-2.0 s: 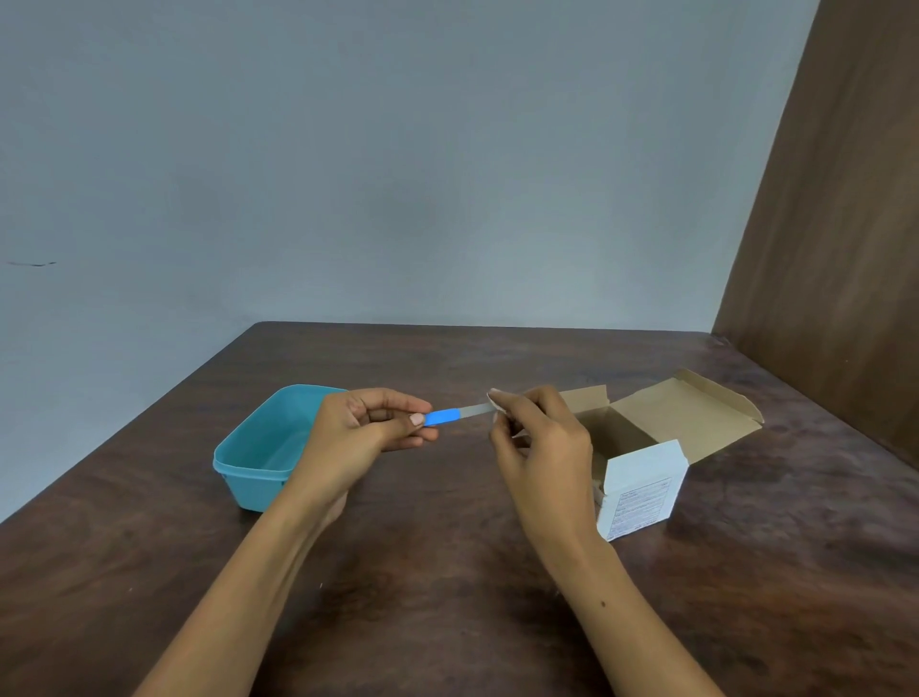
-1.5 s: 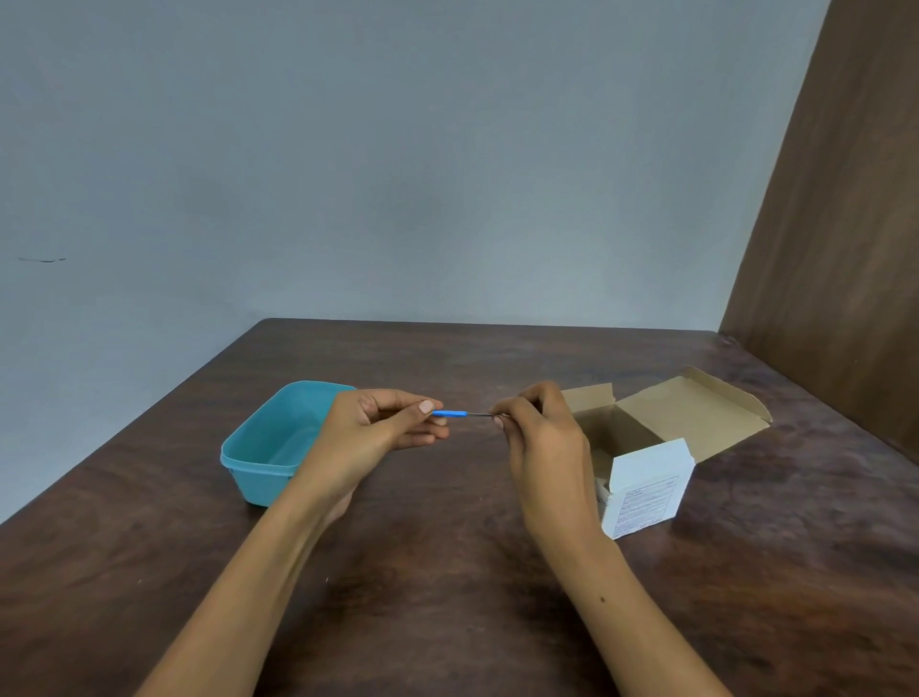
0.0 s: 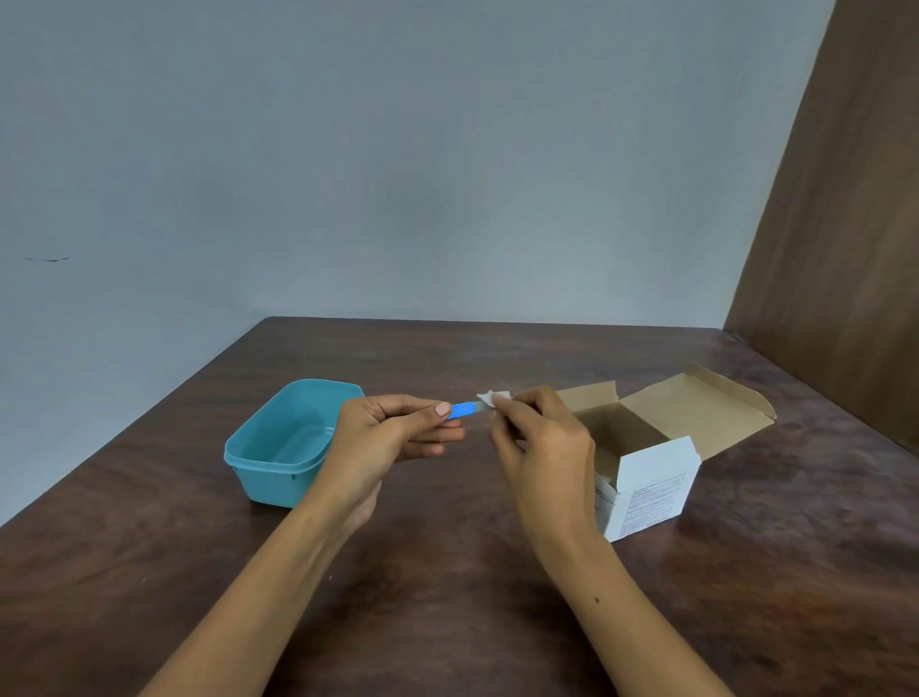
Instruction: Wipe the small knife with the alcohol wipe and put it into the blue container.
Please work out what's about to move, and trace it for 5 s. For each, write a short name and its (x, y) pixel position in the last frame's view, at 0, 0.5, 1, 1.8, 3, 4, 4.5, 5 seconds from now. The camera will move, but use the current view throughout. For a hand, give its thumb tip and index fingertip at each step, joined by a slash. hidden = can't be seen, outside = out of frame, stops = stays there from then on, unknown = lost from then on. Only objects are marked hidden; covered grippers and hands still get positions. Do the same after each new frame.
small knife with blue handle: (480, 407) (473, 407) (472, 406) (472, 405) (474, 401) (474, 404) (466, 405) (458, 408)
white alcohol wipe: (492, 398) (486, 401) (499, 399) (475, 398) (466, 400) (465, 401) (462, 402) (452, 411)
right hand: (500, 418)/(494, 401) (489, 431)/(482, 403) (500, 425)/(497, 401) (488, 416)/(483, 390) (474, 415)/(468, 390) (474, 421)/(464, 397) (471, 423)/(460, 399) (462, 420)/(454, 401)

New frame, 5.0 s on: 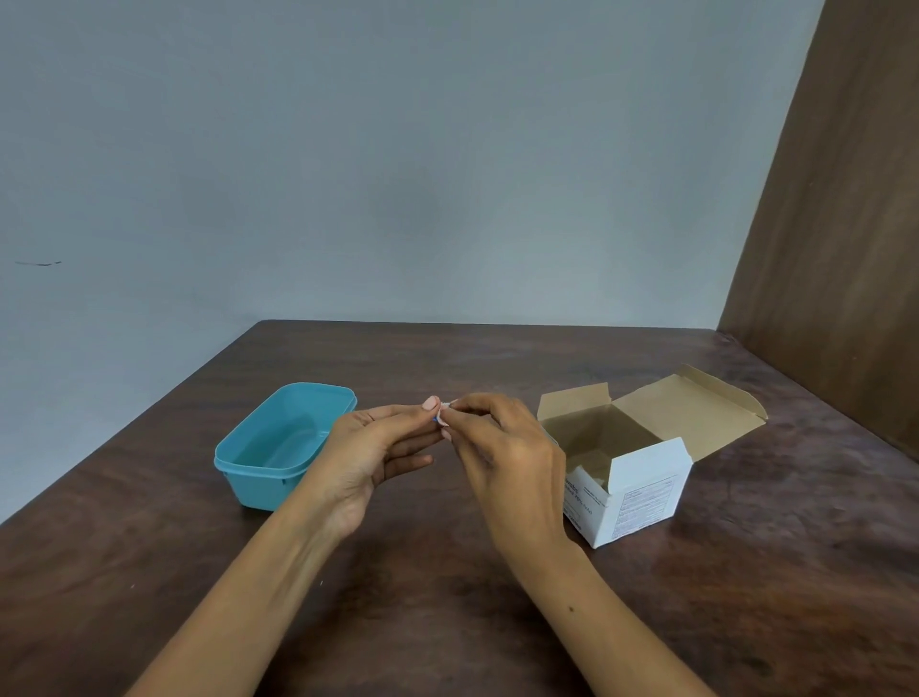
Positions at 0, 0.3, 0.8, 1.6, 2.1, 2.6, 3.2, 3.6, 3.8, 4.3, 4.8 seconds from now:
small knife with blue handle: (449, 411) (450, 402) (462, 413) (468, 422) (465, 425) (459, 424) (447, 431) (448, 438) (443, 430) (450, 431) (451, 433)
white alcohol wipe: (444, 414) (450, 399) (480, 391) (493, 390) (500, 387) (490, 395) (483, 423) (470, 437) (468, 427) (492, 427) (470, 433)
left hand: (438, 402)/(449, 410) (438, 390)/(458, 397) (458, 431)/(466, 422) (456, 437)/(467, 435) (453, 436)/(469, 428) (447, 435)/(463, 420) (434, 433)/(453, 428) (441, 436)/(456, 436) (437, 428)/(451, 425) (438, 428)/(453, 425) (445, 434)/(460, 431)
right hand: (454, 423)/(445, 404) (460, 409)/(457, 388) (466, 397)/(474, 388) (476, 401)/(481, 393) (482, 397)/(484, 391) (474, 402)/(473, 399) (478, 427)/(471, 419) (465, 439)/(457, 426) (454, 429)/(451, 417) (471, 430)/(468, 420) (460, 435)/(463, 424)

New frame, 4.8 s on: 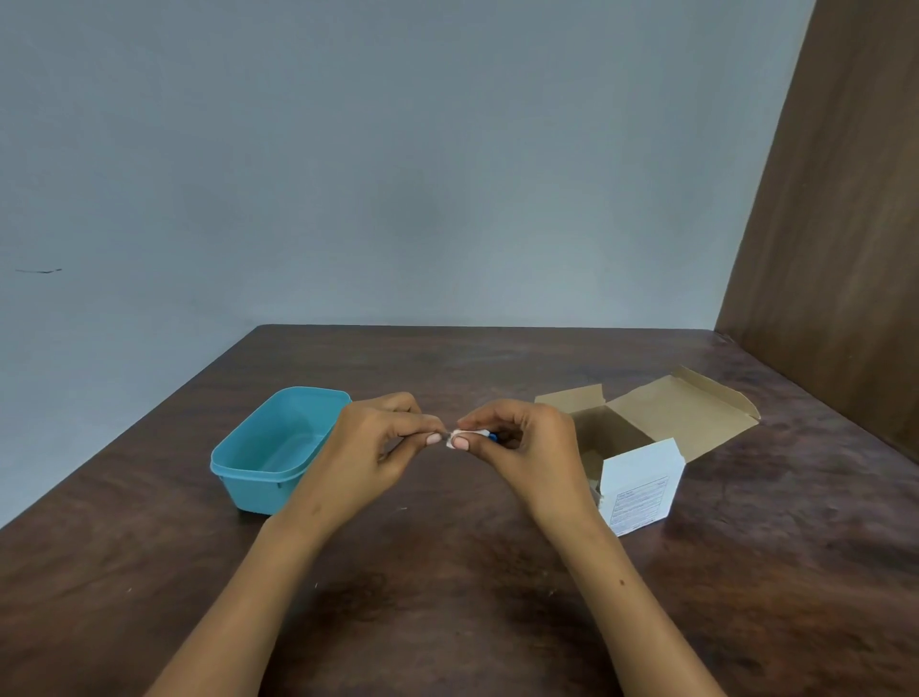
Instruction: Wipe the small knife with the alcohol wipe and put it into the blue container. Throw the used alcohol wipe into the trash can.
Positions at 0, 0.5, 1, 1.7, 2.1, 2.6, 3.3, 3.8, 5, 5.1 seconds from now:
small knife with blue handle: (445, 435) (439, 418) (350, 389) hidden hidden hidden hidden hidden hidden hidden
white alcohol wipe: (464, 435) (494, 415) (439, 455) (425, 475) (437, 454) (600, 576) outside hidden hidden hidden
left hand: (438, 437)/(454, 433) (420, 418)/(435, 412) (343, 393)/(351, 382) (300, 411)/(303, 424) (374, 417)/(374, 403) (541, 545)/(548, 518) outside outside (443, 511)/(433, 465) (455, 507)/(447, 460)
right hand: (453, 438)/(457, 426) (478, 414)/(502, 404) (426, 450)/(452, 452) (418, 474)/(440, 473) (432, 453)/(452, 456) (606, 573)/(631, 583) outside outside (566, 477)/(572, 420) (567, 492)/(568, 432)

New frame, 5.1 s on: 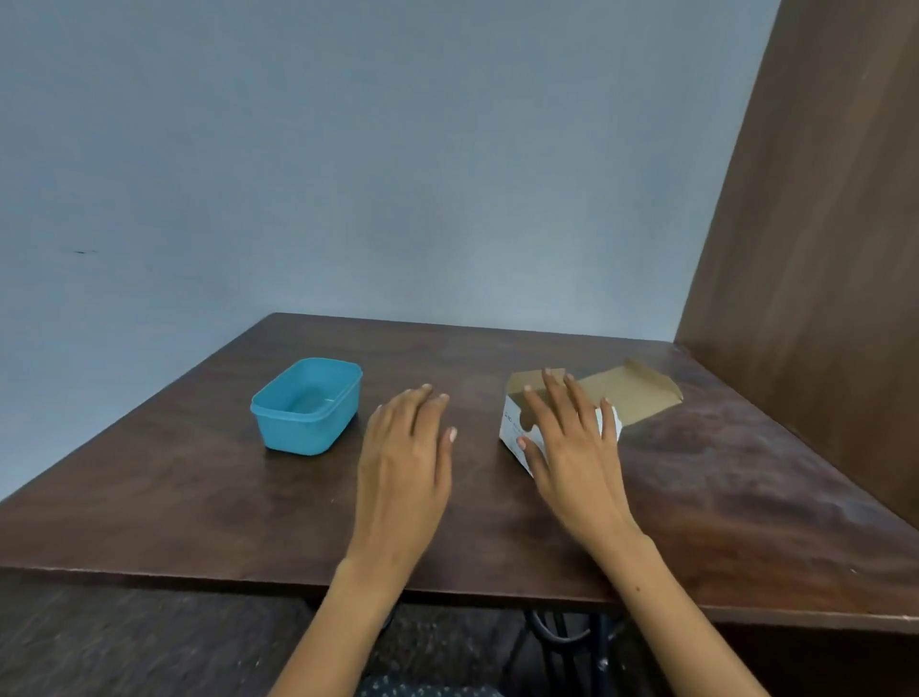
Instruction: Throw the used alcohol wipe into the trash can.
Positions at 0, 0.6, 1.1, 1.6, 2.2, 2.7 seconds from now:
blue plastic container: (307, 407) (307, 407) (306, 401) (311, 404) (346, 402) (348, 401)
left hand: (444, 438)/(440, 405) (452, 449)/(448, 412) (346, 417)/(343, 362) (341, 433)/(361, 387) (378, 442)/(392, 397) (383, 419)/(393, 377)
right hand: (530, 441)/(533, 396) (520, 423)/(522, 372) (529, 440)/(523, 383) (529, 438)/(514, 372) (520, 431)/(509, 373) (493, 410)/(500, 368)

